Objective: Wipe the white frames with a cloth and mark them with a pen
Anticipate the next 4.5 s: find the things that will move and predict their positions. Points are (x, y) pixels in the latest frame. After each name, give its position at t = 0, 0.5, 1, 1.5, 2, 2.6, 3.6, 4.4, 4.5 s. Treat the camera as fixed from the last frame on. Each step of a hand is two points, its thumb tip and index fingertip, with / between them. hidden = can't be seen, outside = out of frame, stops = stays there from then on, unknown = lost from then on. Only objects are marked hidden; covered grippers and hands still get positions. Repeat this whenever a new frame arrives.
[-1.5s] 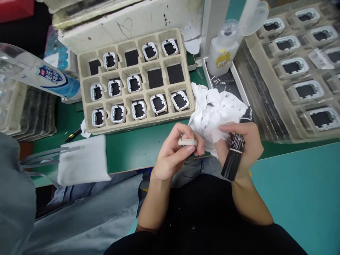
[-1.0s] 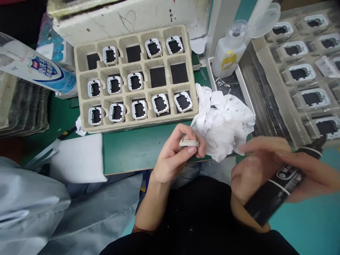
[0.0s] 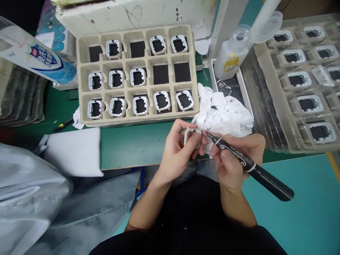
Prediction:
black marker pen: (251, 167) (247, 171) (257, 176) (263, 178) (260, 176) (242, 167) (237, 168) (240, 169) (245, 169)
white square frame: (192, 137) (196, 139) (192, 141) (189, 146) (190, 141) (192, 134) stops
left hand: (205, 132)/(196, 130) (206, 134)/(198, 132) (204, 140)/(195, 136) (199, 149)/(188, 143) (200, 143)/(192, 138) (199, 132)/(197, 128) (197, 135)/(197, 130) (197, 134)/(198, 130) (200, 133)/(197, 131)
right hand: (220, 150)/(232, 145) (216, 155)/(223, 146) (229, 166)/(230, 157) (242, 171)/(243, 162) (235, 161)/(236, 154) (204, 144)/(211, 148) (200, 144)/(196, 140) (206, 142)/(208, 147) (209, 143)/(214, 149)

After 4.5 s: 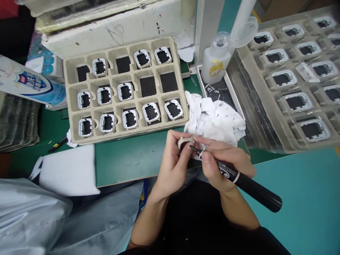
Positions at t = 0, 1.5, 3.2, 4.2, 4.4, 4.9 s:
black marker pen: (236, 178) (223, 199) (253, 181) (240, 174) stops
white square frame: (186, 144) (184, 152) (173, 132) (146, 86) stops
left hand: (192, 141)/(189, 138) (194, 152)/(186, 149) (183, 127)/(178, 120) (120, 61)/(122, 69) (108, 65)/(103, 64) (114, 76)/(105, 66)
right hand: (199, 152)/(204, 158) (198, 176)/(207, 188) (239, 150)/(238, 149) (221, 149)/(224, 147) (221, 150)/(223, 148) (221, 152)/(222, 149)

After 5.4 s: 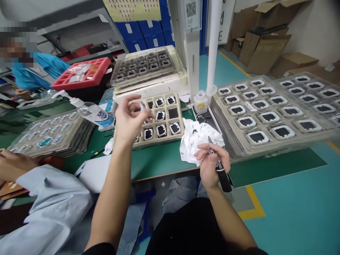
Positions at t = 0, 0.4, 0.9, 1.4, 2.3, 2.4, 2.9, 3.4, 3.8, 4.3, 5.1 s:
black marker pen: (219, 166) (217, 157) (211, 153) (218, 154) (209, 159) (210, 157) (227, 157) (224, 165) (206, 165) stops
white square frame: (142, 109) (182, 145) (181, 147) (180, 147) (184, 158) (186, 165) (190, 163) (185, 152) (183, 151) (186, 152) (186, 152)
white wiping cloth: (196, 147) (200, 143) (200, 144) (201, 148) (196, 149) (199, 150) (208, 152) (205, 154) (192, 154) stops
left hand: (150, 112)/(143, 101) (192, 148)/(184, 140) (190, 149)/(182, 142) (189, 149)/(182, 142) (193, 161)/(188, 154) (195, 168)/(191, 160) (197, 164)/(196, 159) (193, 153)/(189, 149) (194, 153)/(191, 148) stops
right hand: (210, 154)/(209, 147) (204, 148)/(204, 137) (203, 143)/(200, 136) (204, 140)/(212, 141) (198, 147)/(204, 143) (200, 144)/(208, 141) (209, 141)/(218, 141) (205, 148)/(207, 146) (189, 149)/(189, 149) (188, 150)/(188, 150) (191, 149)/(189, 148)

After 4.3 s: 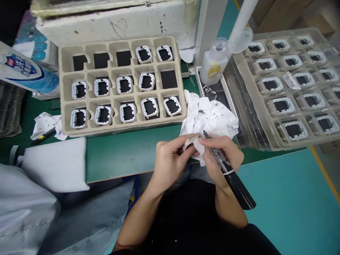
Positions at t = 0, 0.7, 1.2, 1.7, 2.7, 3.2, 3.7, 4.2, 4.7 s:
black marker pen: (229, 171) (229, 169) (246, 168) (243, 167) (237, 167) (254, 172) (241, 173) (229, 174) (233, 172)
white square frame: (190, 143) (190, 142) (189, 141) (186, 142) (197, 161) (194, 153) (189, 145) stops
white wiping cloth: (199, 149) (200, 148) (211, 148) (214, 148) (219, 150) (224, 155) (214, 155) (205, 155) (206, 155)
left hand: (198, 145)/(201, 137) (197, 143)/(199, 136) (202, 144)/(200, 138) (203, 147)/(197, 140) (210, 165)/(212, 159) (207, 157)/(207, 151) (204, 149)/(201, 143) (204, 151)/(202, 142) (204, 149)/(205, 141)
right hand: (197, 144)/(199, 145) (200, 141)/(199, 143) (212, 138)/(217, 140) unknown

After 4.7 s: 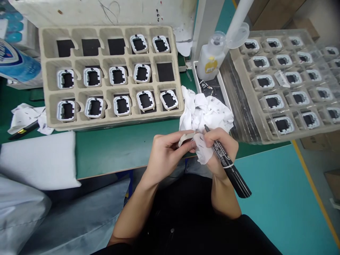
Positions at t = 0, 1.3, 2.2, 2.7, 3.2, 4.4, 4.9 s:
black marker pen: (227, 164) (228, 163) (238, 166) (231, 166) (235, 162) (225, 160) (234, 163)
white square frame: (186, 140) (188, 140) (185, 137) (188, 138) (186, 136) (194, 151) (193, 150)
white wiping cloth: (202, 148) (202, 148) (210, 149) (206, 150) (212, 153) (212, 139) (217, 145)
left hand: (201, 143)/(202, 135) (200, 143)/(202, 138) (205, 141)/(196, 134) (205, 141)/(198, 137) (202, 139)/(197, 136) (206, 158)/(208, 149) (207, 157)/(207, 149)
right hand: (196, 139)/(207, 150) (192, 139)/(207, 148) (211, 135)/(219, 148) (199, 136)/(212, 150) (210, 141)/(219, 142) (210, 137)/(213, 134) (216, 134)/(222, 128)

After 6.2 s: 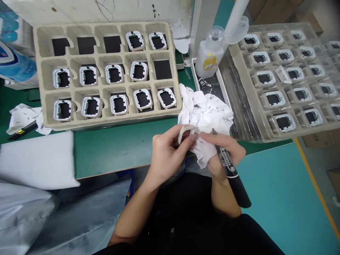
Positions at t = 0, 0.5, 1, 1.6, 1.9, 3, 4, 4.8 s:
black marker pen: (232, 171) (233, 172) (226, 169) (219, 165) (206, 149) (232, 165) (222, 162) (222, 158)
white square frame: (188, 134) (178, 134) (178, 132) (180, 133) (177, 134) (172, 132) (179, 130) (182, 130)
white wiping cloth: (203, 149) (207, 153) (204, 147) (201, 141) (203, 128) (208, 122) stops
left hand: (195, 136)/(196, 132) (193, 131)/(188, 126) (191, 129)/(188, 125) (192, 134)/(191, 126) (189, 137)/(190, 129) (184, 133)/(184, 130) (194, 129)/(189, 125) (188, 131)/(189, 124)

